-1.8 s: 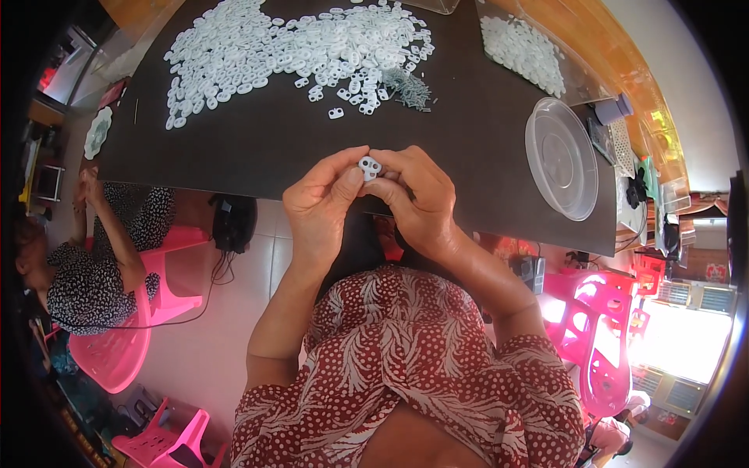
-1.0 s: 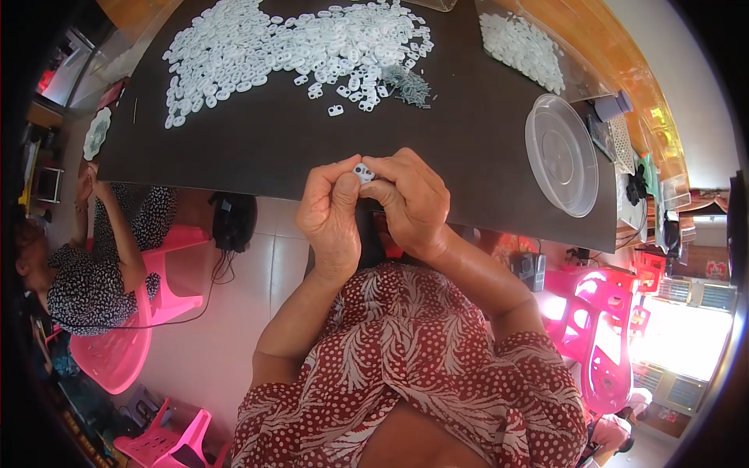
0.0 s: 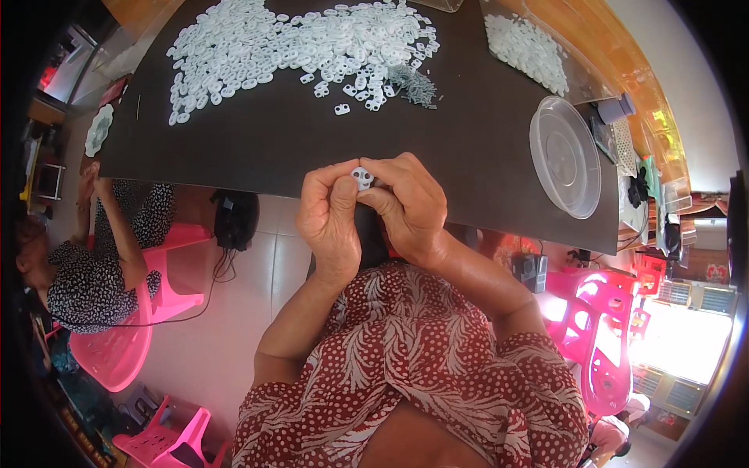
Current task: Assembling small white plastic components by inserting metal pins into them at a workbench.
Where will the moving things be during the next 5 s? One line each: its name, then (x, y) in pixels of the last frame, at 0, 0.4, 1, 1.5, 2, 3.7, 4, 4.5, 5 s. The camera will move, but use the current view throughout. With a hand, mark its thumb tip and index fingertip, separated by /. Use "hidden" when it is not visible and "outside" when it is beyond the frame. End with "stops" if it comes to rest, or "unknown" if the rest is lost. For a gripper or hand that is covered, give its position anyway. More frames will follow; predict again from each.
white two-hole cord lock assembly: (362, 178) (362, 183) (364, 179) (548, 20) hidden hidden hidden hidden hidden
white two-hole plastic insert: (342, 109) (342, 109) (342, 109) (347, 114) (341, 112) (377, 154) (377, 162) (373, 167) (369, 171)
small metal pin: hidden hidden hidden hidden hidden (389, 155) (385, 164) (380, 168) (378, 172)
left hand: (349, 180)/(354, 167) (347, 187)/(351, 175) (348, 178)/(354, 170) (339, 119)/(340, 117) (336, 114)/(340, 115) (376, 156)/(378, 149) (376, 162)/(379, 156) unknown
right hand: (365, 191)/(369, 164) (361, 195)/(369, 169) (367, 188)/(371, 170) (550, 25)/(552, 18) (540, 40)/(541, 32) (398, 156)/(398, 143) (395, 165)/(395, 149) (389, 168)/(390, 156) (385, 173)/(386, 161)

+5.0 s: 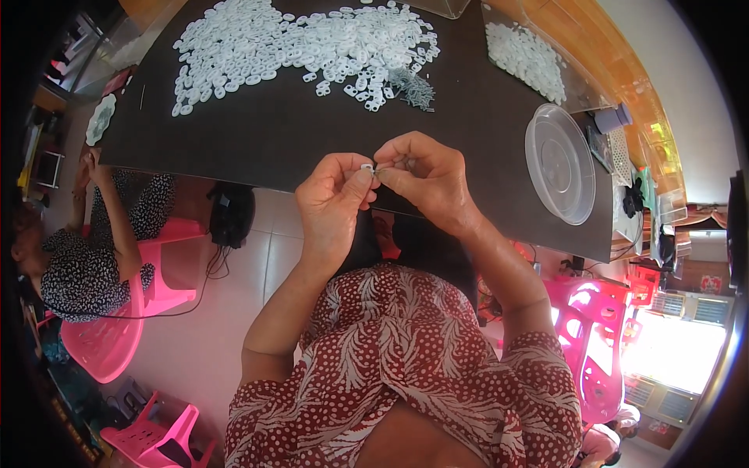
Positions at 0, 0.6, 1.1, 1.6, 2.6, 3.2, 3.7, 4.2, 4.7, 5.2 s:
white two-hole plastic insert: (366, 168) (360, 167) (362, 167) (358, 166) (360, 166) (359, 167) (351, 135) (350, 138) (350, 141) (363, 161)
small metal pin: (374, 171) (369, 168) (370, 168) hidden hidden hidden (361, 135) (360, 137) (360, 139) (373, 156)
white oval plastic shell: hidden hidden hidden hidden hidden hidden hidden hidden (386, 131) (383, 148)
left hand: (368, 169)/(371, 166) (361, 166)/(363, 165) (363, 169)/(365, 165) (359, 169)/(361, 165) (359, 170)/(360, 161) (359, 171)/(361, 165) (350, 137)/(351, 131) unknown
right hand: (381, 171)/(383, 160) (378, 169)/(376, 159) (379, 170)/(377, 168) (377, 167)/(376, 168) (376, 170)/(376, 168) (374, 170)/(377, 172) (380, 57)/(381, 49) (363, 62)/(364, 56) (393, 128)/(384, 121) (391, 143)/(381, 138)

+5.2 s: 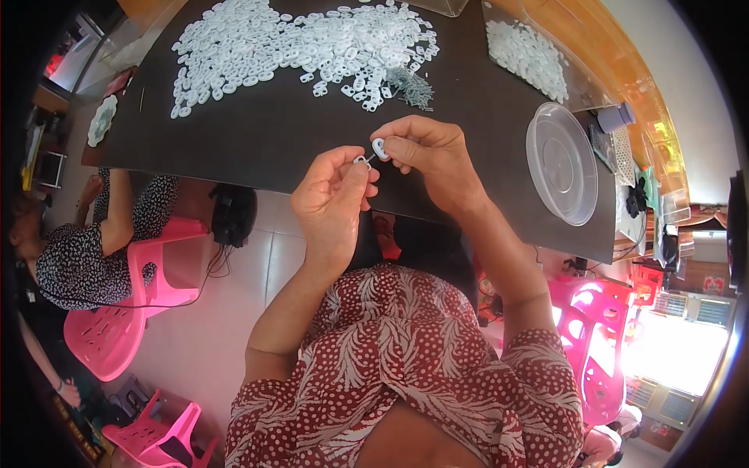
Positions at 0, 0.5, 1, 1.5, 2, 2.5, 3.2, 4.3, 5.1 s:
white two-hole plastic insert: (360, 161) (358, 166) (358, 166) (364, 170) (371, 171) (396, 172) (416, 175) (415, 179) (409, 173)
white oval plastic shell: (380, 149) (372, 155) (371, 156) (368, 164) (373, 163) (398, 163) (417, 169) (416, 174) (411, 171)
left hand: (362, 164)/(362, 150) (359, 169)/(359, 154) (360, 169)/(357, 152) (361, 169)/(358, 150) (362, 162)/(365, 147) (386, 163)/(391, 151) (409, 173)/(410, 152) (404, 179)/(405, 160) (397, 171)/(396, 161)
right hand: (388, 143)/(378, 139) (378, 151)/(370, 146) (380, 153)/(373, 148) (380, 162)/(372, 157) (381, 182)/(378, 158) (401, 182)/(408, 158) (416, 185)/(428, 161) (411, 188)/(428, 165) (409, 186)/(430, 171)

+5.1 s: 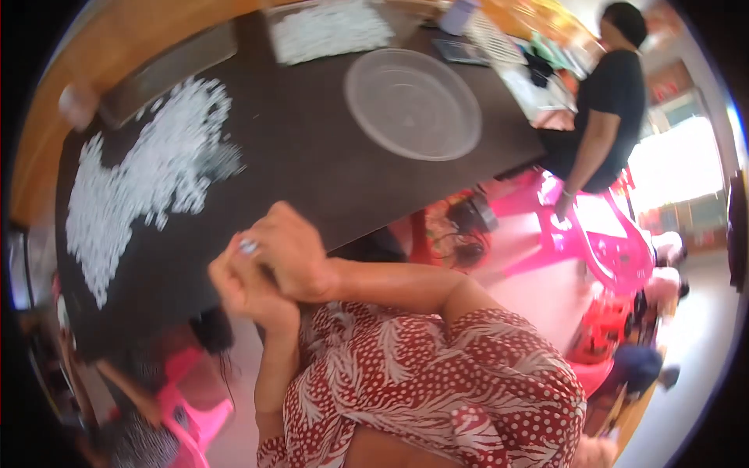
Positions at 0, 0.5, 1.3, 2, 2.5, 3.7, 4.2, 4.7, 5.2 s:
white two-hole plastic insert: (248, 247) (257, 235) (297, 93) hidden hidden hidden hidden hidden hidden
white oval plastic shell: (248, 245) (257, 234) (297, 93) hidden hidden hidden hidden hidden hidden
white two-hole plastic insert: hidden hidden hidden hidden hidden (240, 235) (260, 240) (262, 243) (261, 249)
small metal pin: hidden hidden hidden hidden hidden (250, 219) (263, 237) (264, 242) (260, 247)
left hand: (240, 251)/(239, 240) (245, 234)/(251, 228) (246, 233)/(237, 213) (183, 215)/(181, 205) (179, 219)/(175, 221) (227, 231)/(239, 234) (247, 233)/(258, 236) (253, 239)/(260, 244) (253, 246)/(260, 249)
right hand: (253, 258)/(253, 240) (263, 241)/(266, 226) (315, 86)/(320, 84) (286, 64)/(283, 59) (257, 161)/(253, 156) (259, 220)/(256, 214) (271, 235)/(266, 228) (270, 241)/(267, 230) (266, 243)/(263, 238)

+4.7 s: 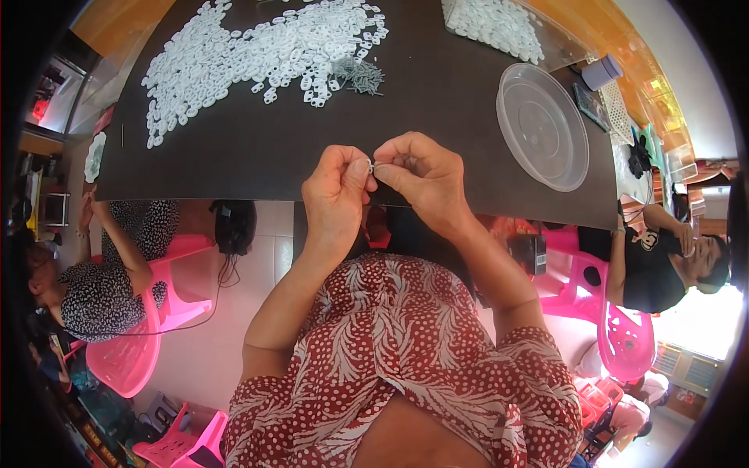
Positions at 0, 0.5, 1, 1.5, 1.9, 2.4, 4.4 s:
white two-hole plastic insert: (369, 166) (366, 170) (353, 160) (353, 158) (347, 147) (339, 135) (354, 147)
small metal pin: (373, 166) (369, 168) (363, 164) (357, 160) (352, 147) (347, 131) (359, 139)
left hand: (364, 158)/(367, 166) (362, 164)/(364, 170) (350, 157)/(357, 164) (344, 152)/(352, 160) (339, 150)/(346, 155) (332, 129)/(338, 132) (344, 141)/(352, 132)
right hand: (380, 168)/(383, 157) (377, 167)/(377, 161) (366, 159)/(368, 158) (367, 157)/(368, 159) (361, 151)/(364, 154) (373, 44)/(370, 37) (385, 126)/(373, 114)

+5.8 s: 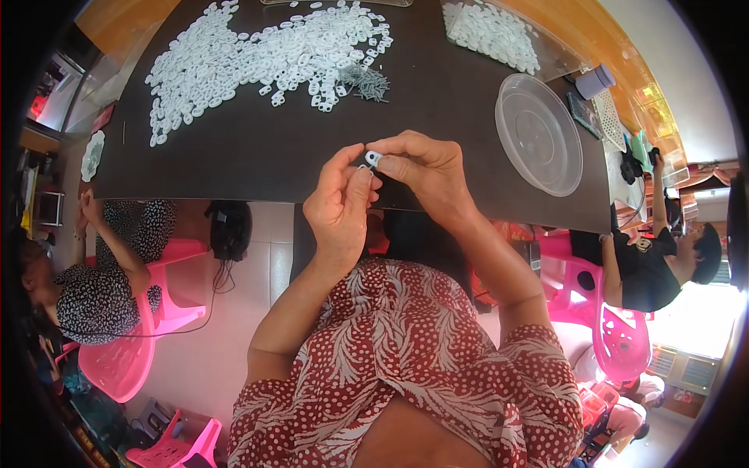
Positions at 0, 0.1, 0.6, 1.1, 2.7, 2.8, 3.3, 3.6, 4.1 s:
white oval plastic shell: (373, 158) (372, 159) (367, 162) (367, 162) (370, 163) (373, 164) (368, 167) (367, 169) (364, 175)
left hand: (366, 170)/(360, 147) (366, 171)/(359, 147) (361, 169)/(357, 148) (356, 163)/(360, 149) (356, 161)/(362, 150) (357, 167)/(364, 149) (357, 171)/(359, 151) (355, 175)/(359, 160) (349, 181)/(356, 167)
right hand: (384, 161)/(375, 150) (382, 163)/(373, 151) (379, 168)/(371, 157) (376, 181)/(369, 160) (376, 177)/(377, 153) (375, 178)/(381, 154) (369, 182)/(377, 156) (368, 182)/(377, 158) (364, 188)/(374, 162)

